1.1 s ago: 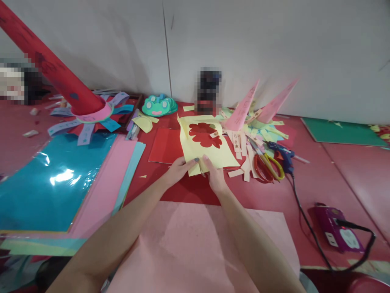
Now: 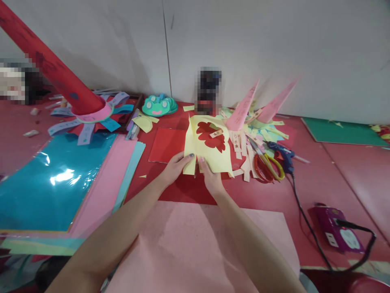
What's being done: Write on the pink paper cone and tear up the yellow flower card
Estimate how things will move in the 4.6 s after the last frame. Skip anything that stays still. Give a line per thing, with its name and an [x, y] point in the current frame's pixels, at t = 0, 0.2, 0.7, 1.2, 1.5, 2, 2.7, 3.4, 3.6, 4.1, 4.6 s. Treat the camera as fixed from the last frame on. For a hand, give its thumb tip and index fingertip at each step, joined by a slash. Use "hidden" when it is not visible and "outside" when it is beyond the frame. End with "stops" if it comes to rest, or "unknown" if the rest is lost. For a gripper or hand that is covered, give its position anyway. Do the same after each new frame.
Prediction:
yellow card with flower cutout: [208, 149] [208, 150] [198, 144] [209, 149] [211, 146] [211, 144] [209, 139] [205, 142] [204, 142] [205, 150] [205, 148]
left hand: [194, 154]/[196, 158] [191, 152]/[193, 154] [179, 143]/[176, 148] [195, 157]/[189, 162] [197, 158]/[191, 162] [198, 160]/[191, 165] [197, 157]/[198, 159] [199, 159]/[199, 163] [198, 159]/[200, 163] [197, 159]/[199, 163] [197, 158]/[199, 159]
right hand: [201, 157]/[197, 169] [198, 158]/[195, 170] [196, 181]/[197, 194] [234, 143]/[228, 141] [213, 149]/[211, 160] [201, 156]/[214, 166] [199, 157]/[211, 166] [200, 157]/[199, 164] [200, 157]/[197, 162] [199, 159]/[197, 163] [207, 152]/[204, 166]

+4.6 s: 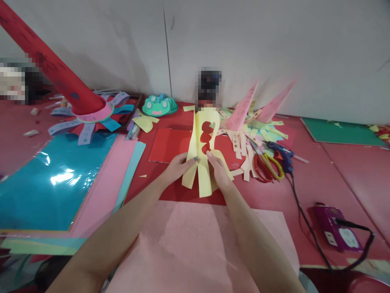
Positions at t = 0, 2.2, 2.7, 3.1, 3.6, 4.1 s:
yellow card with flower cutout: [205, 148] [214, 161] [213, 156] [212, 153] stops
left hand: [198, 157]/[199, 159] [203, 165]/[203, 165] [199, 161]/[200, 161] [199, 159]/[201, 161] stops
right hand: [207, 152]/[204, 166] [207, 154]/[207, 166] [200, 157]/[210, 169] stops

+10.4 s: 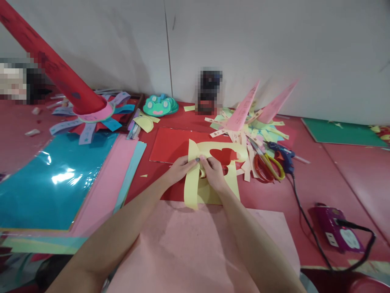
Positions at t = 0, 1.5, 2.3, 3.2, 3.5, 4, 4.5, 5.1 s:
right hand: [201, 156]/[209, 168] [202, 156]/[209, 166] [201, 157]/[212, 168] [200, 157]/[212, 169] [200, 157]/[210, 173] [199, 160]/[213, 169] [200, 157]/[202, 172] [200, 158]/[197, 167]

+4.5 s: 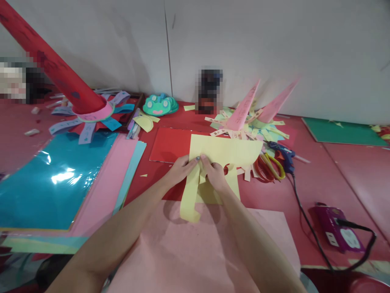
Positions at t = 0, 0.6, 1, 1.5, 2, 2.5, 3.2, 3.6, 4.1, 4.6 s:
yellow card with flower cutout: [219, 160] [219, 161] [219, 161] [218, 162] [205, 163] [213, 175] [211, 180] stops
left hand: [200, 157]/[200, 163] [200, 157]/[200, 162] [199, 157]/[201, 161] [200, 160]/[201, 163] [179, 145]/[178, 153] [198, 158]/[190, 165] [199, 158]/[194, 164] [200, 161]/[196, 166] [200, 160]/[196, 166] [201, 159]/[196, 166]
right hand: [200, 157]/[202, 171] [200, 158]/[197, 167] [200, 158]/[199, 169] [201, 158]/[200, 170] [206, 155]/[211, 172] [209, 154]/[207, 145] [205, 155]/[202, 158] [204, 155]/[204, 164] [202, 155]/[206, 166] [203, 154]/[207, 165]

